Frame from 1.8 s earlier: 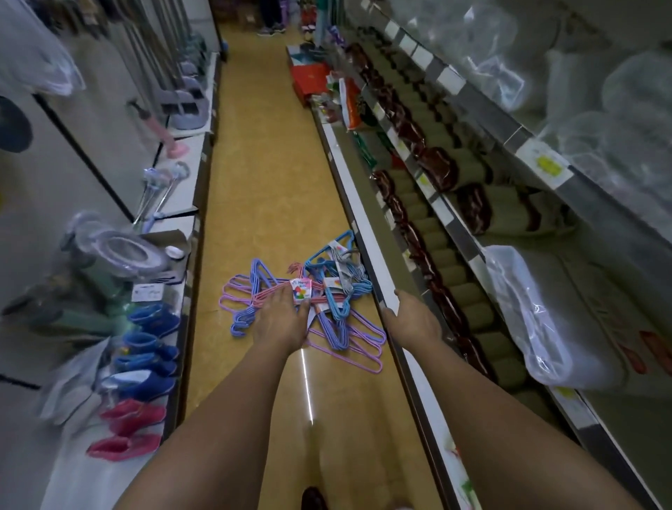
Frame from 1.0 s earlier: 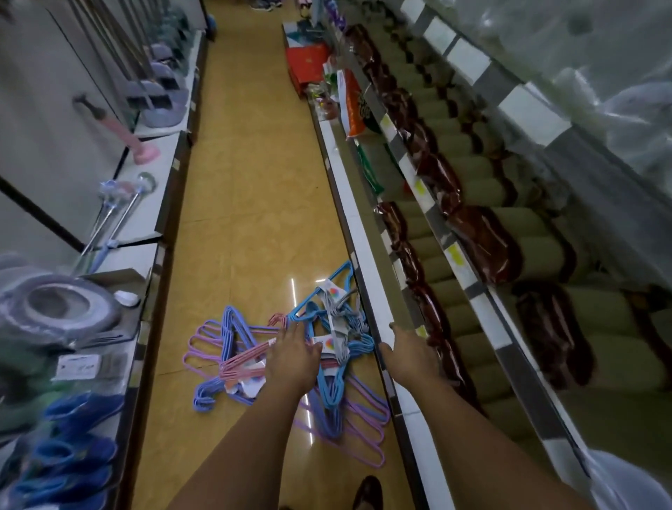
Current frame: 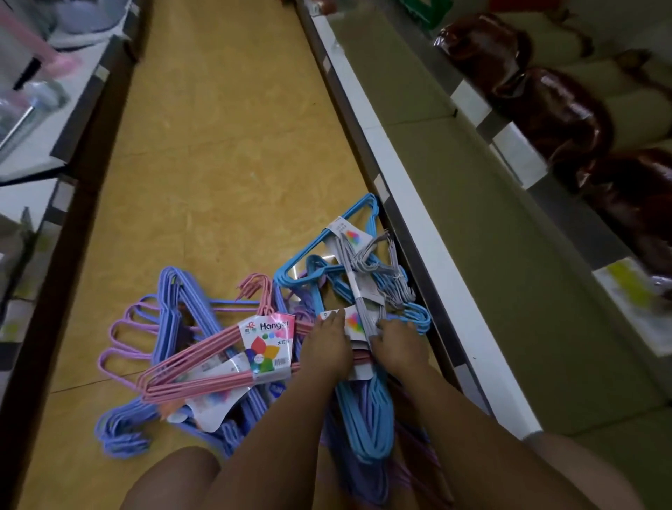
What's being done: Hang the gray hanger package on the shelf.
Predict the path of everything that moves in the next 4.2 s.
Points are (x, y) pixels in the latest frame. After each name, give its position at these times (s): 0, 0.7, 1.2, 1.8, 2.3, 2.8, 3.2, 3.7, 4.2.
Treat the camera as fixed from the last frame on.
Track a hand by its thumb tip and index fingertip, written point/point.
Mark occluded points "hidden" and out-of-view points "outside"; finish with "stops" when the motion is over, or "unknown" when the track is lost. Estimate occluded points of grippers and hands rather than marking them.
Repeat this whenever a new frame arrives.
gray hanger pack with white label: (362, 286) (343, 273) (302, 272) (305, 277) (140, 168) outside hidden hidden hidden
left hand: (344, 332)/(340, 303) (362, 301)/(354, 303) (333, 312)/(330, 304) (240, 262)/(212, 238) unknown
right hand: (372, 332)/(378, 331) (362, 322)/(360, 312) (335, 288)/(339, 291) (368, 248)/(350, 237) unknown

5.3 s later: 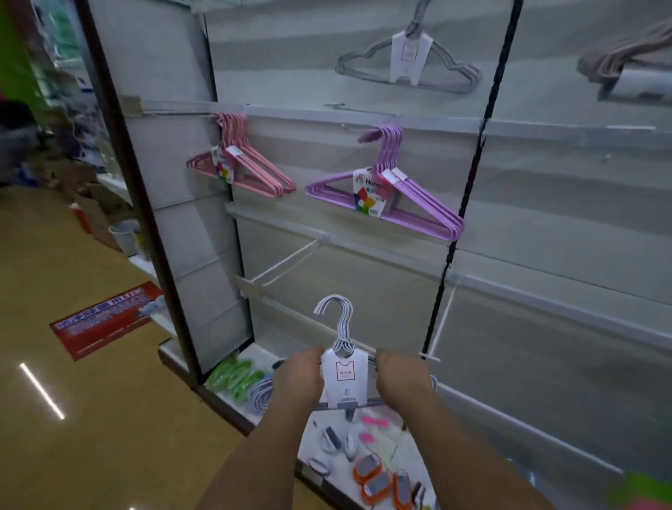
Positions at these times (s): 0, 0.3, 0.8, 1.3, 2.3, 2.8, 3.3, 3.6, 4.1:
gray hanger pack with white label: (344, 378) (327, 301) (326, 167) (371, 68) (389, 38) (398, 58) (402, 60) (398, 60) (396, 60)
left hand: (315, 361)/(323, 353) (307, 286)/(313, 281) (291, 156)/(304, 135) (335, 68)/(341, 34) (383, 48)/outside (397, 79)/(386, 16) (398, 73)/(390, 24) (387, 79)/(375, 38) (346, 153)/(335, 136)
right hand: (388, 367)/(381, 356) (375, 301)/(369, 293) (388, 177)/(387, 176) (427, 64)/(434, 70) (442, 34)/(439, 42) (440, 45)/(444, 38) (440, 48)/(451, 37) (433, 79)/(448, 47) (394, 162)/(410, 147)

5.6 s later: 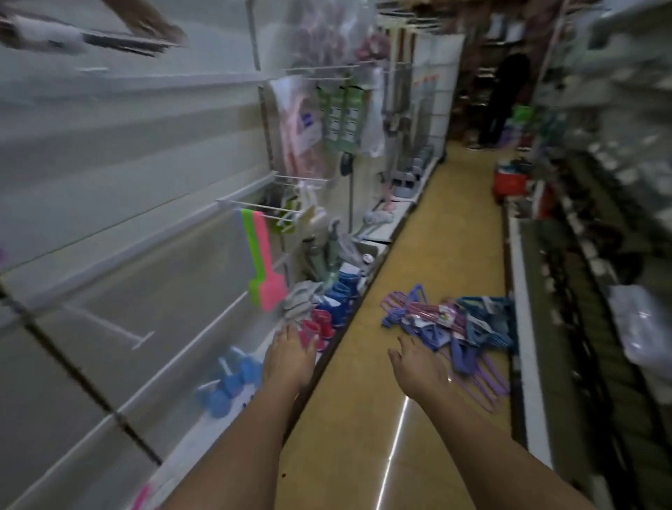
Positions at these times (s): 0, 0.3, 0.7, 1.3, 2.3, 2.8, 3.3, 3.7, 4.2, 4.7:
gray hanger bundle without label: hidden hidden hidden (499, 317) (499, 317) (499, 317) (499, 317) (497, 315) (497, 313) (487, 293)
left hand: (314, 333)/(290, 321) (406, 330)/(383, 317) (458, 303)/(440, 292) (455, 264)/(445, 260) (497, 244)/(487, 242) (495, 259)/(488, 258) (482, 298)/(485, 291) (483, 307)/(492, 301) (492, 304)/(493, 306) (484, 277)/(485, 278)
right hand: (391, 345)/(400, 335) (471, 342)/(479, 338) (509, 321)/(514, 325) (502, 276)/(512, 282) (530, 250)/(536, 255) (520, 266)/(525, 271) (493, 296)/(493, 300) (495, 304)/(490, 307) (490, 309)/(489, 307) (489, 288)/(488, 292)

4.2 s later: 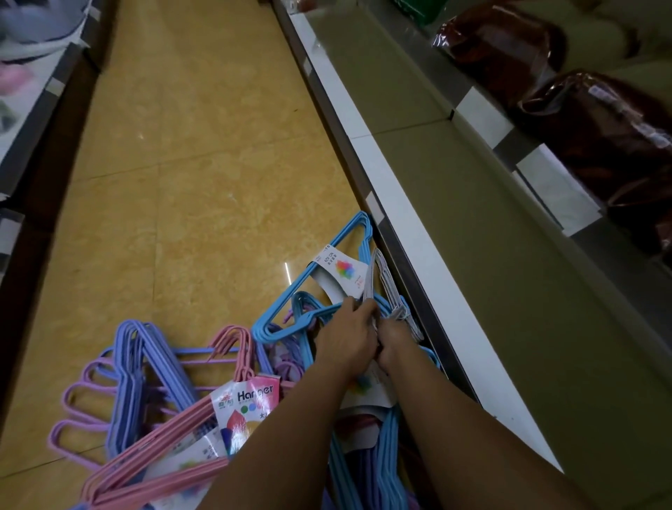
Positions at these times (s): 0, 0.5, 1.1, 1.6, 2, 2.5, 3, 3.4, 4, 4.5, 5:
gray hanger bundle without label: (383, 300) (347, 300) outside hidden hidden hidden hidden hidden hidden hidden hidden
left hand: (373, 318)/(376, 311) (312, 290)/(315, 274) unknown
right hand: (372, 320)/(368, 324) (353, 324)/(354, 330) unknown

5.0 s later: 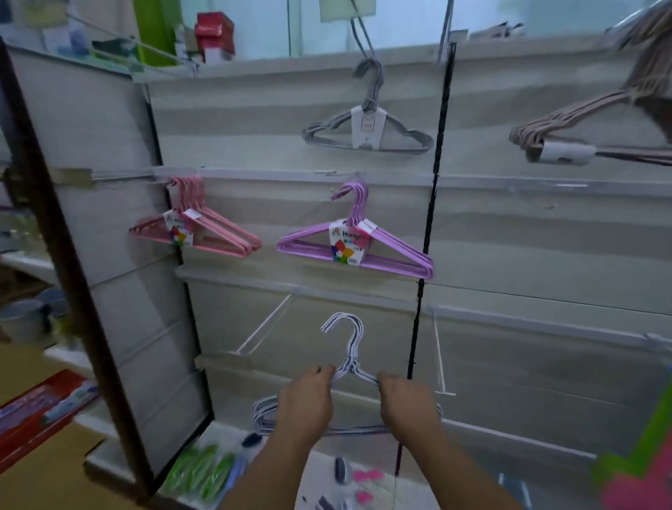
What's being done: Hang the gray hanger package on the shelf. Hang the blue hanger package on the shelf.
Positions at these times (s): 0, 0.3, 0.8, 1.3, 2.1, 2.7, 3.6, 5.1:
gray hanger bundle without label: (352, 403) (347, 323) (358, 179) (367, 130) (368, 120) (366, 131) (358, 133) hidden
left hand: (324, 379)/(336, 362) (318, 300)/(325, 274) (317, 173)/(333, 145) (322, 100)/(335, 86) (326, 100)/(335, 91) (310, 150)/(309, 128) (321, 292)/(321, 290) outside/(184, 509)
right hand: (390, 389)/(380, 386) (385, 305)/(382, 304) (400, 163)/(406, 170) (409, 117)/(409, 127) (398, 105)/(394, 114) (395, 150)/(403, 126) (348, 313)/(363, 310) outside

